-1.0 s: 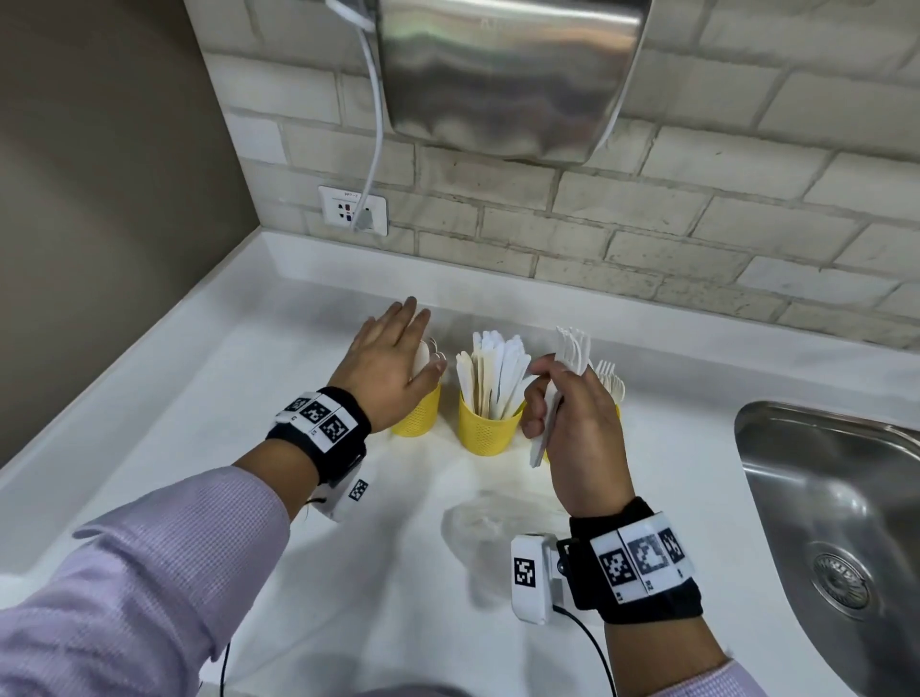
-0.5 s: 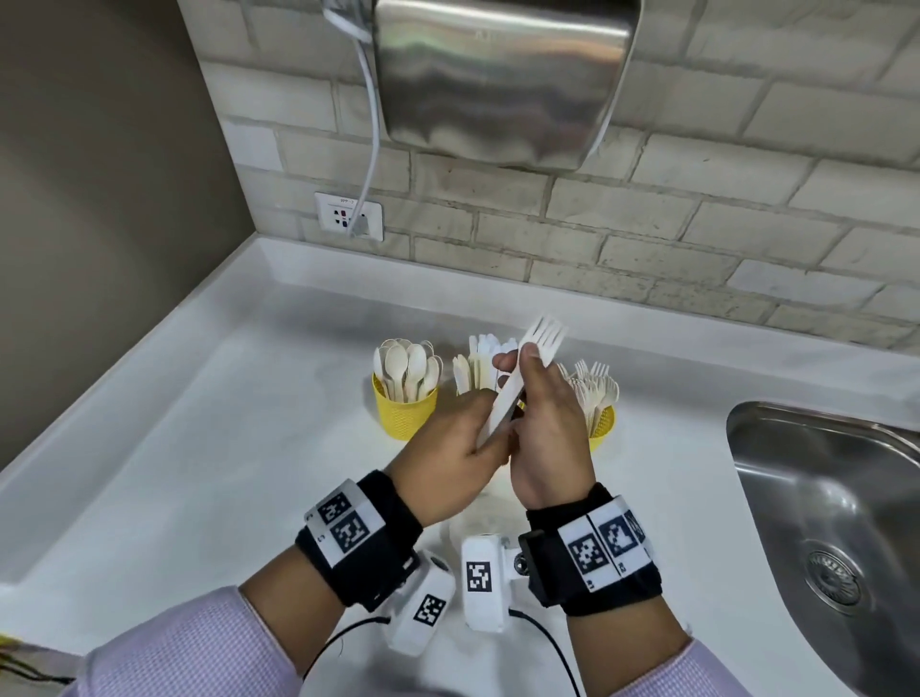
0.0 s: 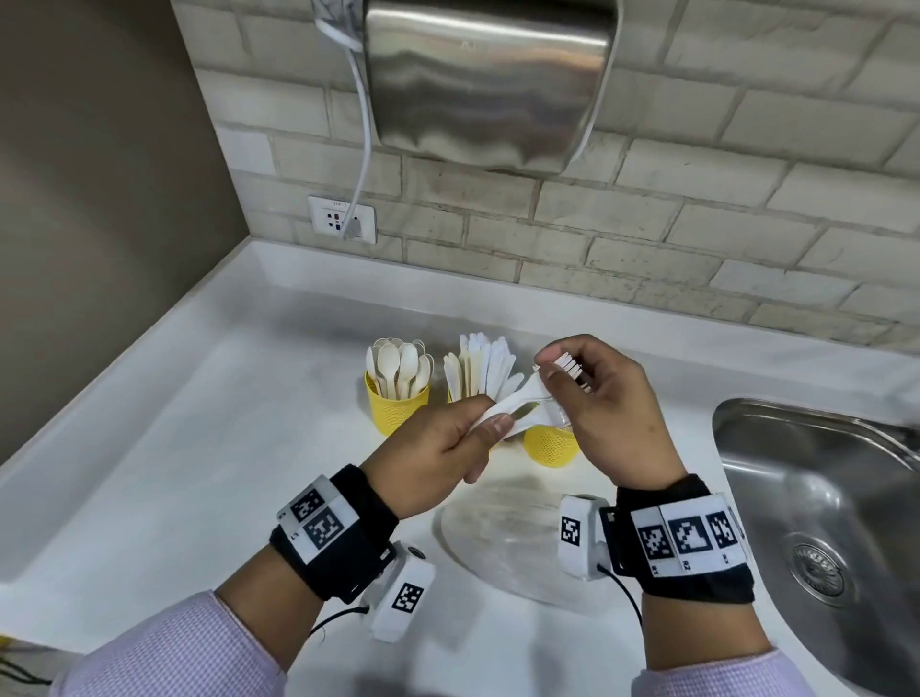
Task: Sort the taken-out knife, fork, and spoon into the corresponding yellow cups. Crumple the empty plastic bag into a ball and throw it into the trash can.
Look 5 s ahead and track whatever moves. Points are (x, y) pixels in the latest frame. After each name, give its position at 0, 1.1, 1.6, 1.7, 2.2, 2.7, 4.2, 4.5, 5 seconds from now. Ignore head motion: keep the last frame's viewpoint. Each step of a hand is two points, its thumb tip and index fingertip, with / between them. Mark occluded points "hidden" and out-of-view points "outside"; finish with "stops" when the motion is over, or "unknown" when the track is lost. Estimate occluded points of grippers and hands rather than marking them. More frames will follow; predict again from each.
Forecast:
white plastic forks: (529, 397) (654, 398) (600, 399) (590, 400) hidden hidden hidden hidden hidden
translucent plastic bag: (510, 537) (510, 537) (510, 537) (510, 537) (510, 537) (510, 537) (541, 473) (553, 468) (588, 459)
left hand: (503, 415)/(497, 447) (550, 401)/(546, 387) (480, 418)/(493, 418) (485, 422)/(495, 420) (487, 424)/(493, 420) (486, 422)/(491, 419) (526, 465)/(511, 459) (465, 449)/(489, 424) (545, 487)/(566, 464)
right hand: (552, 366)/(543, 363) (686, 368)/(688, 379) (629, 362)/(627, 367) (609, 377)/(605, 378) (590, 391)/(602, 344) (556, 437)/(598, 369) (558, 490)/(564, 414) (639, 457)/(625, 429) (617, 447)/(627, 398)

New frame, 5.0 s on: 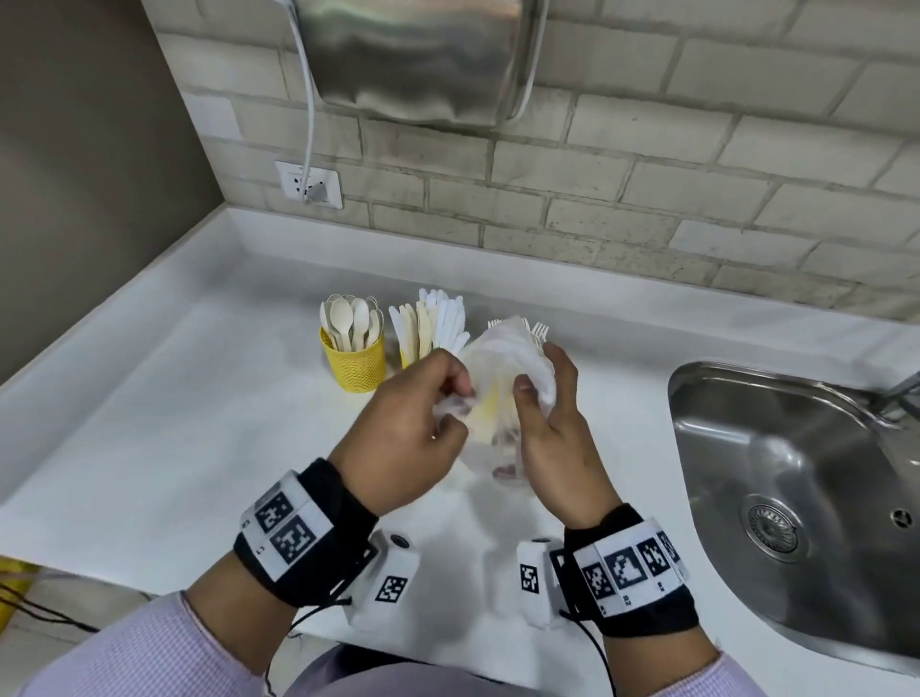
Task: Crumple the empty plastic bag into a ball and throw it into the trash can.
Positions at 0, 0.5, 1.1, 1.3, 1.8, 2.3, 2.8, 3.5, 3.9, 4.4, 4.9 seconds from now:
translucent plastic bag: (499, 395) (488, 382) (466, 360) (472, 372) (468, 362) (452, 397) (440, 394) (487, 385) (478, 358) (483, 376) (474, 355)
left hand: (450, 416)/(465, 393) (453, 401)/(463, 388) (369, 347)/(385, 327) (386, 344)/(401, 322) (402, 359)/(427, 335) (417, 395)/(384, 388) (481, 401)/(454, 387) (445, 383)/(435, 424) (478, 352)/(477, 353) (441, 382)/(464, 394) (457, 363)/(475, 370)
right hand: (515, 378)/(538, 338) (558, 373)/(542, 346) (572, 363)/(559, 357) (581, 369)/(575, 329) (550, 388)/(537, 366) (552, 394)/(529, 332) (484, 400)/(463, 386) (530, 395)/(500, 373) (438, 396)/(439, 409) (502, 361)/(492, 369) (469, 375)/(456, 375)

